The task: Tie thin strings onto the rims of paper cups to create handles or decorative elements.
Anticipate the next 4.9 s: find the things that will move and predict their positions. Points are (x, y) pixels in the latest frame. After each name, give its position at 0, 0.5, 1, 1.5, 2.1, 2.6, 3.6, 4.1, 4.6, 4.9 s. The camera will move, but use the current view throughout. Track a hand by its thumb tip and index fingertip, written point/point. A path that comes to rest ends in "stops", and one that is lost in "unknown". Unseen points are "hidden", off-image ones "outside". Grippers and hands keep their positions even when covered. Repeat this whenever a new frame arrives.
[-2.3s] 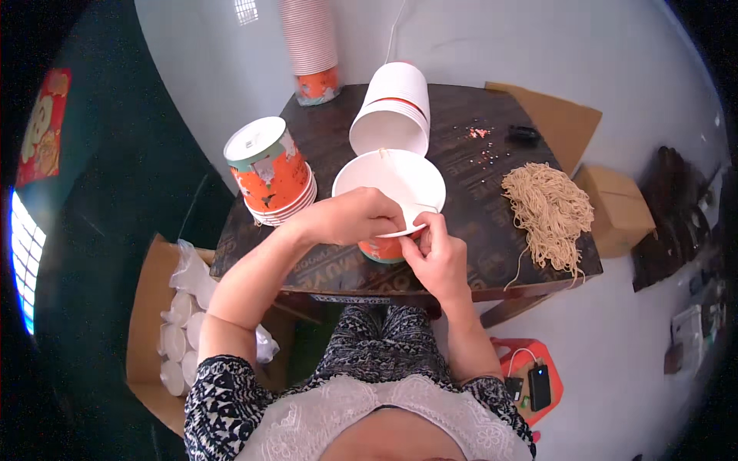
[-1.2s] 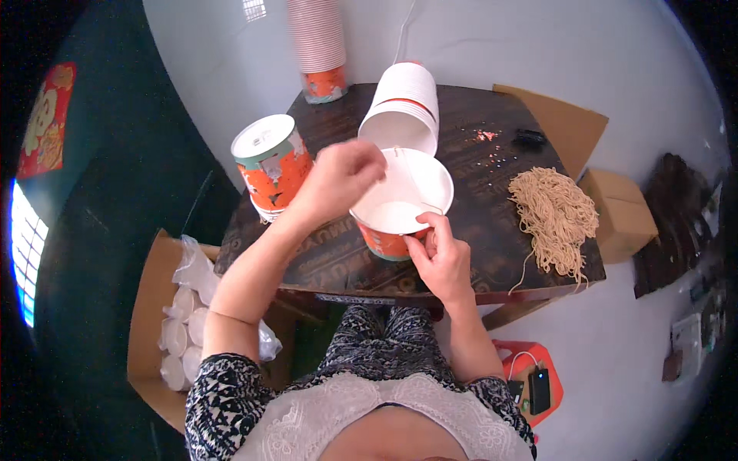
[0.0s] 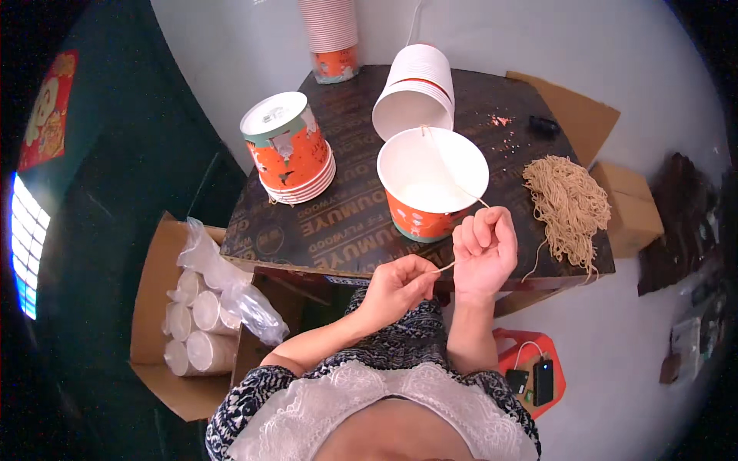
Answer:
orange paper cup: (431, 183) (431, 183) (431, 183) (431, 183) (431, 183) (431, 183) (410, 194) stops
thin tan string: (475, 197) (479, 201) (468, 201) (464, 194) (455, 194) (452, 196) (465, 203) (457, 192) (453, 188) (455, 194)
left hand: (431, 275)/(433, 264) (414, 271)/(416, 263) (369, 235)/(375, 233) (350, 217)/(356, 214) (361, 226)/(366, 225) (378, 208)/(382, 203) (442, 222)/(437, 221) (431, 206)/(429, 209) (435, 199)/(432, 204) (441, 186)/(441, 192)
right hand: (504, 213)/(489, 227) (433, 269)/(429, 248) (438, 254)/(443, 254) (458, 241)/(467, 241) (449, 232)/(456, 233) (448, 226)/(454, 229) (454, 226)/(457, 227) (457, 226)/(461, 209) (454, 202)/(450, 207) (458, 205)/(453, 212)

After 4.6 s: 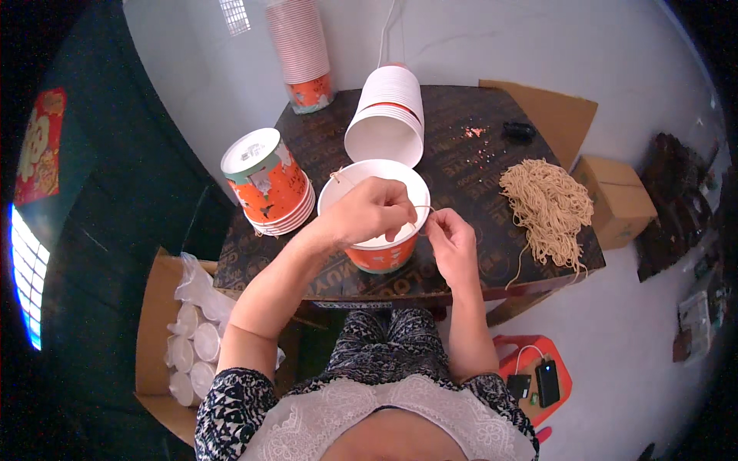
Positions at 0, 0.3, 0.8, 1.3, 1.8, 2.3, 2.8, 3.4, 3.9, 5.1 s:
orange paper cup: (375, 214) (375, 215) (376, 214) (383, 210) (387, 212) (384, 208) (383, 200) (386, 196) (392, 199) (392, 200)
thin tan string: (424, 206) (426, 212) (419, 200) (428, 209) (431, 216) (427, 199) (418, 206) (413, 210) (410, 218) (417, 215)
left hand: (405, 220)/(402, 225) (409, 206)/(411, 212) (414, 220)/(415, 221) (421, 221)/(418, 222) (426, 217)/(422, 220) (422, 219)/(416, 215) (411, 213)/(406, 209) (408, 211)/(399, 207) (400, 196)/(396, 199) (412, 220)/(408, 219)
right hand: (428, 220)/(425, 224) (432, 222)/(428, 229) (428, 202)/(427, 199) (441, 207)/(438, 205) (433, 218)/(438, 218) (442, 207)/(437, 199) (430, 214)/(426, 202) (424, 218)/(429, 216) (423, 241)/(427, 239) (419, 228)/(423, 228)

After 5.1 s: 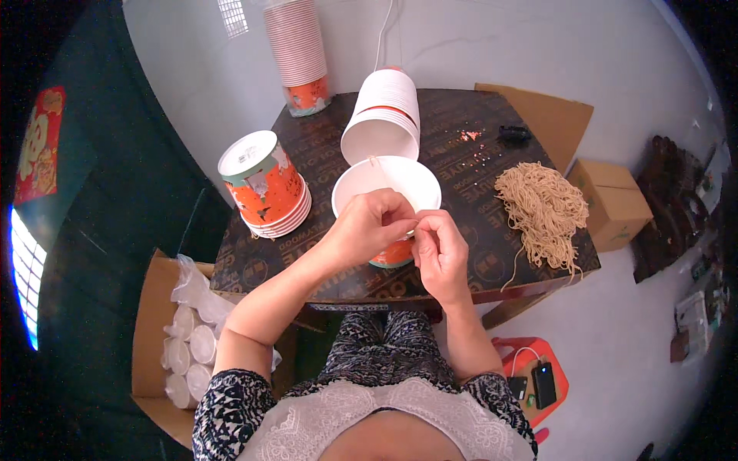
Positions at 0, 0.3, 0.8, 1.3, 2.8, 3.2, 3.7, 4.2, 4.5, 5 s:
orange paper cup: (387, 203) (388, 205) (388, 205) (394, 205) (365, 191) (237, 200) (184, 148) (253, 171) (262, 175) (265, 179)
thin tan string: (412, 218) (412, 220) (413, 213) (417, 212) (374, 262) (295, 220) hidden hidden hidden hidden
left hand: (407, 224)/(403, 222) (394, 239)/(391, 236) (400, 246)/(398, 241) (398, 238)/(401, 227) (348, 246)/(302, 207) (234, 246)/(172, 222) (192, 179)/(156, 133) (270, 214)/(272, 157) (299, 221)/(290, 169) (370, 185)/(345, 154)
right hand: (414, 231)/(418, 231) (423, 231)/(424, 234) (416, 236)/(421, 235) (417, 242)/(418, 245) (380, 256)/(386, 251) (368, 271)/(367, 239) (402, 255)/(398, 247) (401, 258)/(396, 257) (399, 263)/(395, 259) (403, 202)/(408, 196)

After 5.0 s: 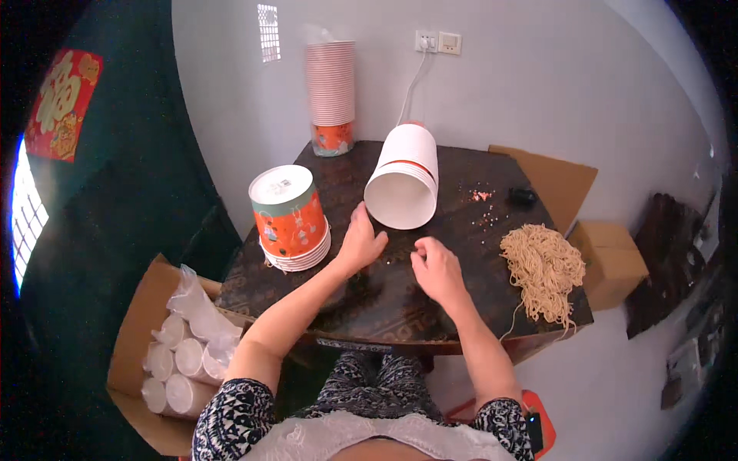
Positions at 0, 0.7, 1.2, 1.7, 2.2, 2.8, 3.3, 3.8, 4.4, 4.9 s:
orange paper cup: (400, 201) (409, 200) (411, 202) (413, 205) (415, 206) (411, 210) (417, 213) (400, 214) (401, 202) (404, 248)
left hand: (383, 234)/(362, 201) (390, 226)/(373, 194) (386, 229)/(378, 201) (380, 223)/(378, 207) (384, 229)/(382, 209) (385, 229)/(382, 209) (352, 206)/(372, 210) (370, 218)/(374, 208) (370, 219)/(366, 198) (366, 228)/(379, 219)
right hand: (413, 253)/(419, 248) (438, 217)/(444, 216) (438, 222)/(440, 220) (438, 222)/(441, 224) (441, 221)/(448, 228) (441, 226)/(441, 228) (452, 216)/(450, 226) (434, 225)/(437, 222) (451, 211)/(437, 212) (475, 206)/(452, 218)

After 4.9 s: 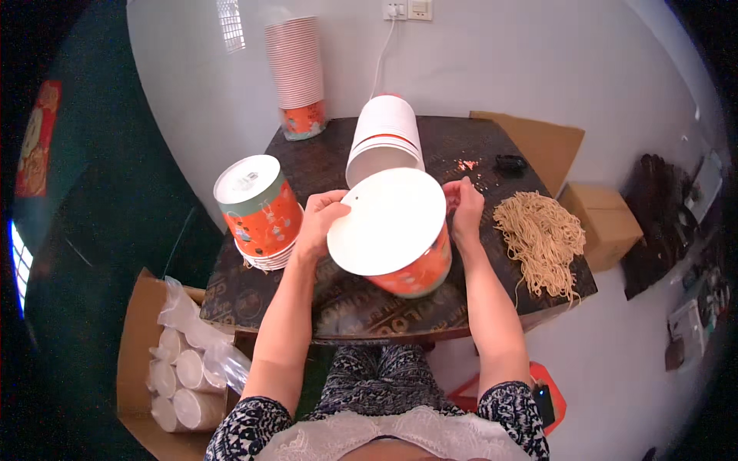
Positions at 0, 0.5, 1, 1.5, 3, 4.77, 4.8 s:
orange paper cup: (392, 230) (394, 261) stops
thin tan string: hidden hidden (510, 304) (517, 295) (403, 312) (426, 312) (428, 309)
left hand: (349, 212)/(362, 200) (361, 222)/(373, 215) (343, 192)/(351, 187) (349, 247)/(356, 234) (291, 324)/(304, 340) (370, 324)/(367, 321) (369, 324)/(366, 321)
right hand: (465, 177)/(442, 192) (467, 184)/(459, 187) (514, 324)/(510, 309) (477, 332)/(483, 329) (495, 286)/(493, 280) (428, 324)/(433, 331) (434, 319)/(438, 327)

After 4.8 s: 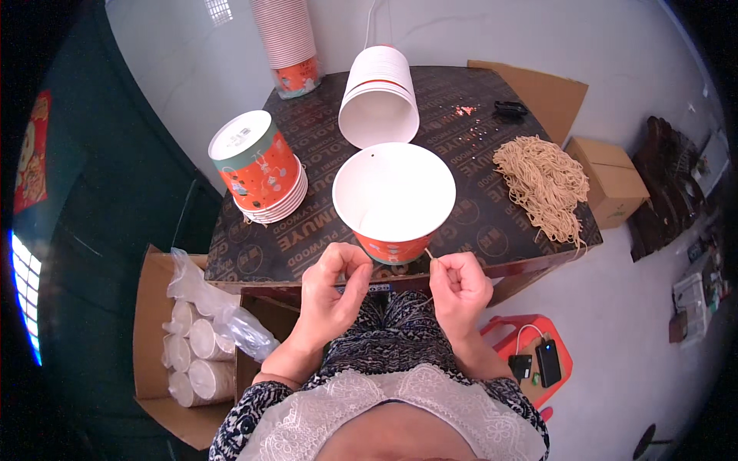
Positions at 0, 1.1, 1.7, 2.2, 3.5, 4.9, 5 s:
orange paper cup: (393, 202) (393, 202) (392, 196) (396, 189) (406, 194) (399, 189) (400, 189)
thin tan string: (429, 254) (425, 242) (422, 231) (429, 216) (453, 196) stops
left hand: (366, 267)/(363, 263) (362, 260)/(360, 260) (410, 230)/(430, 221) (421, 207)/(415, 213) (440, 217)/(442, 213) (431, 208)/(433, 199) (432, 205)/(431, 197)
right hand: (433, 261)/(438, 269) (424, 246)/(430, 253) (424, 236)/(430, 240) (432, 225)/(434, 228) (470, 211)/(466, 199) (452, 207)/(449, 201) (451, 206)/(449, 202)

